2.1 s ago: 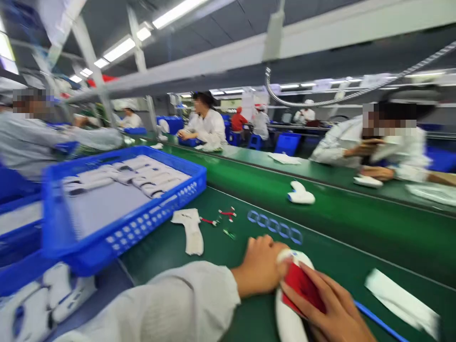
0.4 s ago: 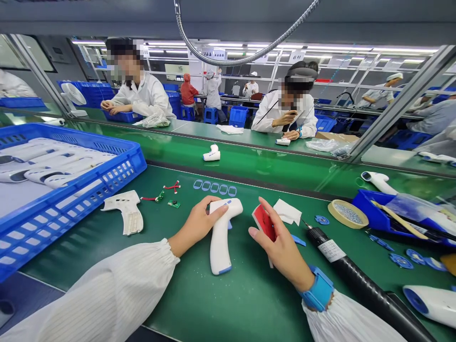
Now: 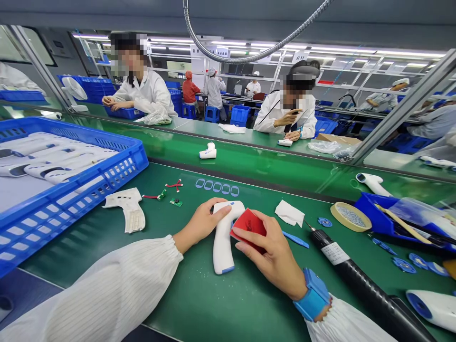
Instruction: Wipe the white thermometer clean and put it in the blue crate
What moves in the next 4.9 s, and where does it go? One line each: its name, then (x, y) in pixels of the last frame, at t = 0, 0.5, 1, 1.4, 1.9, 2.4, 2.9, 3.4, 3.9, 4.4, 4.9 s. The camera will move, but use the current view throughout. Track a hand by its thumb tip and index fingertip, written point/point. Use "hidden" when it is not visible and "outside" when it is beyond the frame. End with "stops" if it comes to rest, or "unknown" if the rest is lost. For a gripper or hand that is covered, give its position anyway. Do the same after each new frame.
white thermometer with blue buttons: (223, 234) (221, 233) (222, 233) (222, 235) (220, 233) (222, 235) (221, 233) (221, 233) (222, 234) (219, 218) (234, 227)
red sanding sheet: (249, 229) (237, 234) (240, 241) (242, 250) (238, 233) (241, 249) (239, 233) (239, 238) (241, 246) (261, 233) (275, 233)
left hand: (231, 206)/(230, 203) (231, 208)/(230, 204) (230, 207)/(229, 203) (230, 208)/(229, 204) (231, 207)/(230, 204) (230, 207)/(229, 204) (231, 208)/(230, 203) (230, 207)/(230, 203) (231, 207)/(229, 204) (219, 192)/(218, 187) (230, 196)/(229, 192)
right hand: (242, 240)/(233, 229) (234, 247)/(221, 244) (237, 250)/(223, 246) (238, 251)/(223, 249) (237, 249)/(223, 246) (239, 250)/(224, 248) (239, 247)/(224, 245) (238, 248)/(224, 244) (237, 251)/(223, 251) (252, 235)/(253, 210) (242, 220)/(221, 233)

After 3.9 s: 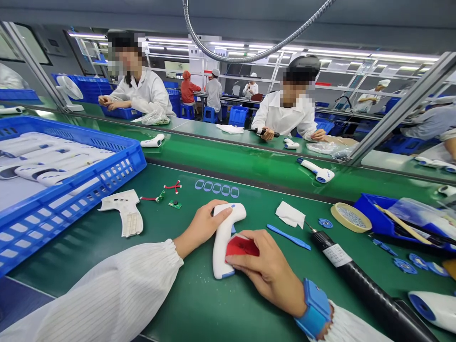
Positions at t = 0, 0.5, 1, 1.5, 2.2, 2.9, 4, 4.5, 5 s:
white thermometer with blue buttons: (222, 237) (220, 220) (235, 230) (237, 234) (227, 221) (227, 220) hidden (232, 213) (226, 223)
red sanding sheet: (242, 249) (263, 235) (278, 237) stops
white cleaning wipe: (291, 215) (291, 215) (291, 215) (291, 215) (282, 210) (229, 242) outside (406, 226) (259, 239)
left hand: (231, 209)/(230, 205) (219, 194)/(217, 188) (230, 199)/(229, 194) (230, 199)/(231, 193) (225, 198)/(234, 206) (228, 199)/(236, 205) unknown
right hand: (238, 255)/(224, 255) (253, 238)/(254, 212) (243, 223)/(222, 236) (225, 270)/(223, 240) (279, 205)/(276, 204) (226, 235)/(223, 238) outside unknown

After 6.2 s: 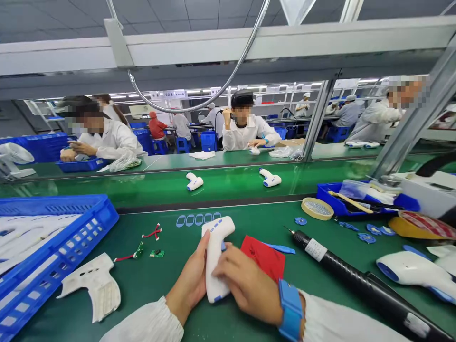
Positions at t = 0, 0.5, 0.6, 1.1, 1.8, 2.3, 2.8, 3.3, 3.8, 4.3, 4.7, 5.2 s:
white thermometer with blue buttons: (215, 254) (216, 255) (215, 252) (213, 254) (214, 253) (207, 246) (214, 250) (222, 241) (224, 241) (218, 239) (216, 240) (222, 246)
white cleaning wipe: (222, 277) (210, 305) (210, 269) (214, 252) (218, 263) (234, 316) (228, 317) stops
left hand: (211, 230)/(227, 237) (209, 229)/(226, 239) (210, 229)/(224, 234) (210, 231)/(222, 232) (212, 230)/(222, 232) (203, 226)/(216, 229) (204, 228)/(225, 234) (236, 260)/(231, 236) (241, 270)/(238, 251) (224, 242)/(229, 253) (235, 263)/(228, 248) (210, 236)/(235, 242)
right hand: (226, 269)/(212, 273) (221, 275)/(206, 284) (221, 261)/(209, 269) (225, 253)/(215, 259) (225, 258)/(213, 264) (233, 295)/(231, 300) (221, 295)/(216, 283) (225, 277)/(217, 271) (226, 284)/(220, 273) (242, 244)/(243, 263) (237, 251)/(232, 248) (236, 252)/(226, 244)

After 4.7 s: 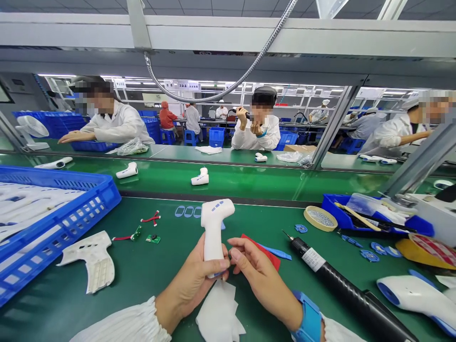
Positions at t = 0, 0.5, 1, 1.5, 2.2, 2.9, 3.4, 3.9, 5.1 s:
white thermometer with blue buttons: (213, 236) (219, 242) (221, 242) (228, 245) (216, 236) (189, 217) (178, 210) (186, 219) (204, 234)
white cleaning wipe: (220, 314) (220, 314) (220, 314) (220, 314) (220, 314) (220, 314) (220, 314) hidden (171, 267)
left hand: (229, 260)/(224, 245) (207, 230)/(231, 239) (207, 230)/(232, 233) (222, 239)/(237, 243) (212, 231)/(222, 247) (176, 209)/(197, 215) (160, 206)/(186, 209) (169, 209)/(193, 216) (190, 220)/(210, 232)
right hand: (233, 249)/(228, 245) (232, 249)/(222, 241) (230, 254)/(219, 243) (228, 245)/(225, 254) (215, 283)/(216, 243) (218, 281)/(217, 254) (221, 288)/(213, 264) unknown

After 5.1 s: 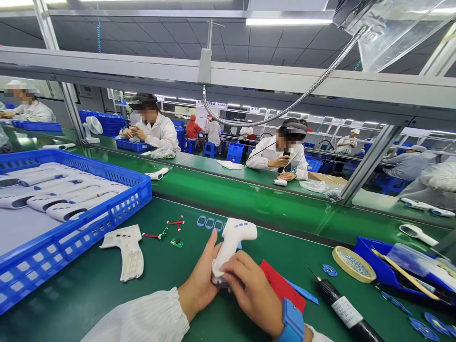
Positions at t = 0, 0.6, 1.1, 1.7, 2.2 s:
white cleaning wipe: (219, 272) (219, 270) (227, 255) (231, 250) (222, 262)

